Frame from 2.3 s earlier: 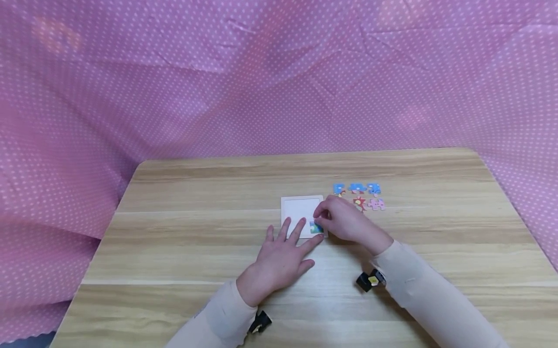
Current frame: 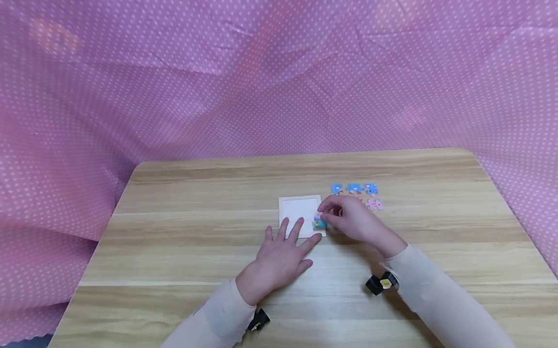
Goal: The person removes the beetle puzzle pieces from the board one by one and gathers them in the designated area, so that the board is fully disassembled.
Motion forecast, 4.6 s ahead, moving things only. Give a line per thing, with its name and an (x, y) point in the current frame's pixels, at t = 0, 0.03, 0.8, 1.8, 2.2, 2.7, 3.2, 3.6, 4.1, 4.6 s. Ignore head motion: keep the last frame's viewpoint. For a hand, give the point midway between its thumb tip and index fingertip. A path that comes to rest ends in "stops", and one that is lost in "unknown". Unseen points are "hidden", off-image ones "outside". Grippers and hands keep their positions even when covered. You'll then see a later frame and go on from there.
green and blue puzzle piece: (319, 222) (320, 222) (332, 222) (355, 221) (365, 220) (379, 223) stops
right hand: (316, 215) (316, 215) (328, 215) (351, 213) (362, 212) (374, 214) stops

